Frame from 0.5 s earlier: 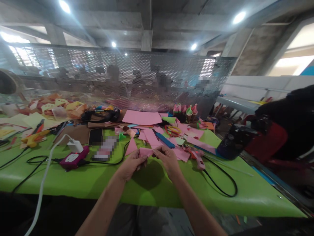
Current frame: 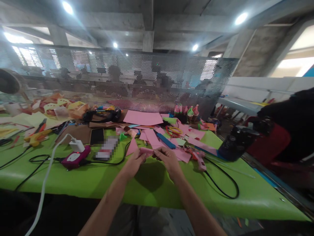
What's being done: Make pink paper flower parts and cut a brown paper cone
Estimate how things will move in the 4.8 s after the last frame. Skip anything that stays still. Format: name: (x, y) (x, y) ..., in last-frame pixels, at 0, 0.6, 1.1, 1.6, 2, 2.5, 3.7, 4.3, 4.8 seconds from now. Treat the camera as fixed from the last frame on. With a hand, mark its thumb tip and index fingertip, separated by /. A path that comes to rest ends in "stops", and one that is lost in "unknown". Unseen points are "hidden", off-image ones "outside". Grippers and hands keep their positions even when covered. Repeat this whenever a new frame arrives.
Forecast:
pink paper triangle: (147, 152) (149, 155) (150, 155) (150, 156) (148, 157) (152, 155) (156, 151) (155, 156) (156, 156)
left hand: (149, 153)/(149, 154) (150, 156)/(148, 159) (149, 152)/(144, 157) (148, 150)/(147, 154) (146, 149)/(144, 156) (147, 158)/(151, 158) (148, 157)/(149, 158) (149, 157)/(152, 162) (148, 153)/(146, 160)
right hand: (154, 150)/(153, 154) (151, 153)/(150, 154) (151, 154)/(152, 154) (152, 152)/(154, 157) (150, 155)/(152, 158) (151, 154)/(153, 153) (153, 150)/(153, 150) (163, 144)/(161, 147) (159, 147)/(162, 151)

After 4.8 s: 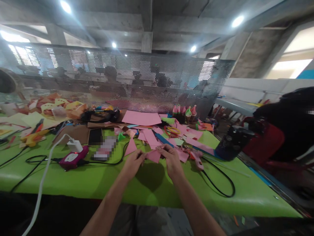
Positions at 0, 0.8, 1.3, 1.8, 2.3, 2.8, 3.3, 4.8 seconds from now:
left hand: (147, 153)/(144, 160) (146, 151)/(145, 156) (146, 152)/(145, 155) (149, 155)/(147, 153) (149, 154)/(146, 152) (150, 156)/(150, 160) (143, 150)/(144, 154) (144, 155)/(145, 148)
right hand: (157, 147)/(160, 151) (160, 146)/(162, 149) (160, 146)/(163, 149) (160, 145)/(163, 149) (159, 145)/(162, 149) (157, 146)/(159, 152) (154, 151)/(150, 150) (153, 152)/(150, 148)

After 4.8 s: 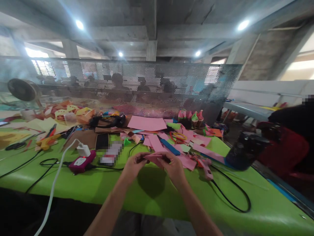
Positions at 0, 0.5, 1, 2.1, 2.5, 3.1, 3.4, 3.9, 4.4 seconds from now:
left hand: (150, 161)/(151, 154) (148, 162)/(150, 155) (149, 161)/(151, 156) (147, 158)/(147, 156) (149, 159)/(149, 158) (151, 158)/(148, 165) (151, 160)/(150, 163) (152, 162)/(153, 168) (149, 158)/(149, 166)
right hand: (159, 158)/(155, 154) (158, 160)/(153, 156) (157, 160)/(154, 156) (157, 158)/(155, 157) (155, 158)/(157, 164) (155, 160)/(156, 158) (154, 160)/(153, 158) (155, 159)/(156, 161) (159, 156)/(160, 158)

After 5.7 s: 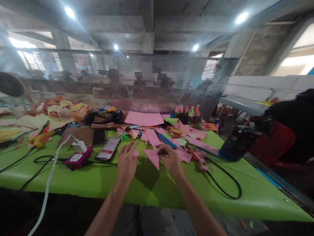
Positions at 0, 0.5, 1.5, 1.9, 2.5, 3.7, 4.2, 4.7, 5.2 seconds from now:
pink paper triangle: (153, 157) (154, 157) (148, 153) (151, 152) (147, 155) (146, 163) stops
pink paper triangle: (136, 155) hidden hidden (133, 146) stops
thin wooden stick: hidden hidden hidden hidden hidden (150, 142) (154, 169) (153, 172) (151, 170)
left hand: (133, 154)/(139, 142) (144, 156)/(150, 152) (137, 148)/(137, 146) (142, 159)/(146, 153) (144, 162)/(149, 162) (141, 169)/(146, 171) (147, 173)/(148, 172) (146, 172)/(148, 171) (143, 172)/(148, 170)
right hand: (160, 155)/(158, 154) (157, 155)/(156, 153) (155, 157)/(152, 154) (156, 155)/(154, 153) (149, 161)/(148, 158) (158, 150)/(154, 147) (161, 171)/(157, 171) (161, 172)/(154, 171) (156, 172)/(150, 170)

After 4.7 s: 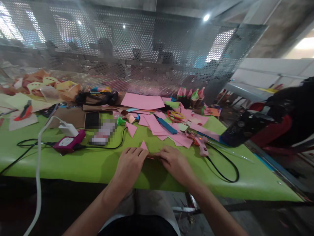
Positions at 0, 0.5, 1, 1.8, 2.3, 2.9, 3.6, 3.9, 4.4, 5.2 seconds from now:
left hand: (145, 157)/(147, 156) (142, 157)/(148, 155) (142, 158)/(147, 158) (141, 162)/(149, 158) (144, 162)/(148, 157) (147, 158)/(150, 150) (147, 158)/(151, 147) (149, 157)/(151, 146) (136, 160)/(142, 149) (144, 157)/(147, 146)
right hand: (161, 157)/(153, 156) (156, 157)/(149, 156) (153, 154)/(151, 156) (154, 156)/(152, 157) (155, 156)/(152, 157) (157, 157)/(151, 152) (154, 162)/(148, 152) (154, 161)/(148, 151) (153, 160)/(148, 150) (154, 159)/(149, 147)

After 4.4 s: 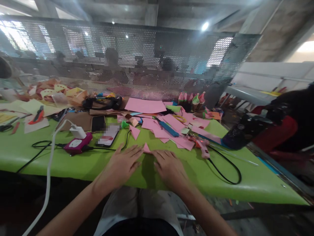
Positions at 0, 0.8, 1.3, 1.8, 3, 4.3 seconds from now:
left hand: (139, 161)/(145, 150) (147, 158)/(150, 148) (148, 153)/(150, 145) (147, 157)/(151, 147) (151, 150)/(153, 142) (150, 153)/(152, 143)
right hand: (156, 161)/(151, 152) (156, 161)/(152, 149) (154, 158)/(150, 148) (153, 155)/(151, 146) (154, 150)/(152, 144) (155, 154)/(153, 145)

